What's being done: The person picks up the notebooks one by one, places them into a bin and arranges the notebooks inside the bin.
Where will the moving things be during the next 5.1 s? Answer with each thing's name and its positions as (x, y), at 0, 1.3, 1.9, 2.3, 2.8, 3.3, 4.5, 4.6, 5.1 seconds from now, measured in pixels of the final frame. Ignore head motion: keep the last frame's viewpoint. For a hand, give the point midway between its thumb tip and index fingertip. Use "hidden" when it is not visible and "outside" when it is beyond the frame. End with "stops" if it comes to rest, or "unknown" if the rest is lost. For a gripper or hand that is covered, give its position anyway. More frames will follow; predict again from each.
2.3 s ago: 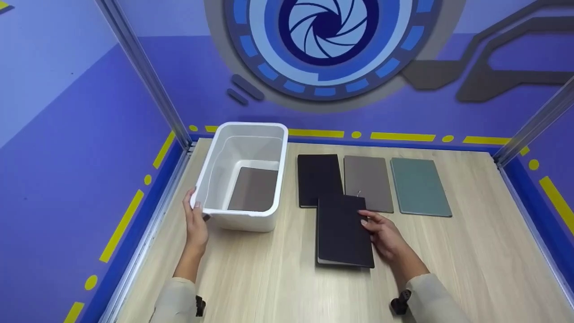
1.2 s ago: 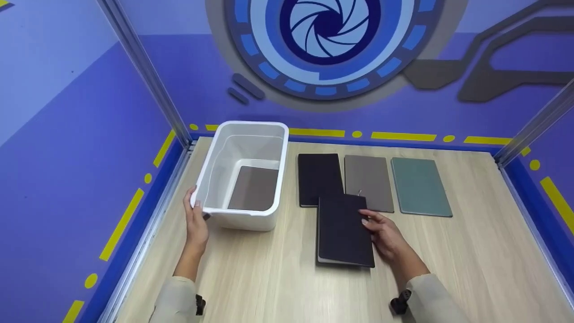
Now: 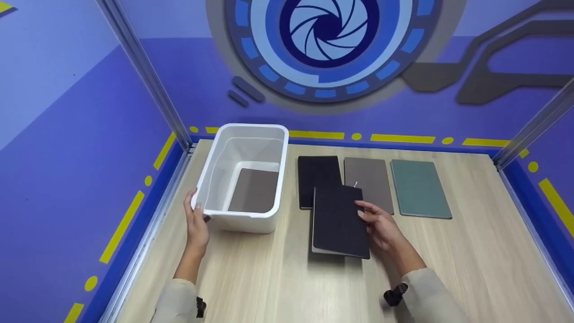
black notebook: (341, 221) (295, 190) (265, 177) (254, 173) (247, 173) stops
right hand: (359, 210) (318, 181) (291, 169) (278, 164) (268, 161) stops

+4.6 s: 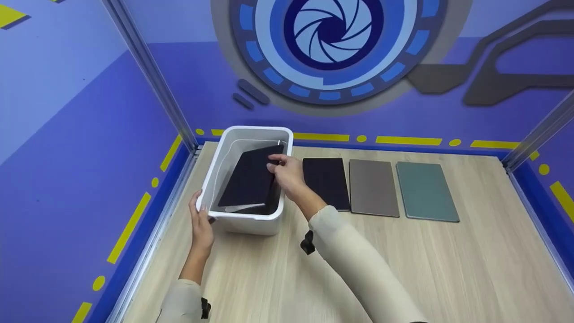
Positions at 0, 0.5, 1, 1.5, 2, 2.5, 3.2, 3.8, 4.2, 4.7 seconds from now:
black notebook: (251, 177) (250, 177) (250, 177) (250, 177) (250, 176) (250, 176) (249, 176) (250, 175) (250, 177) (256, 192)

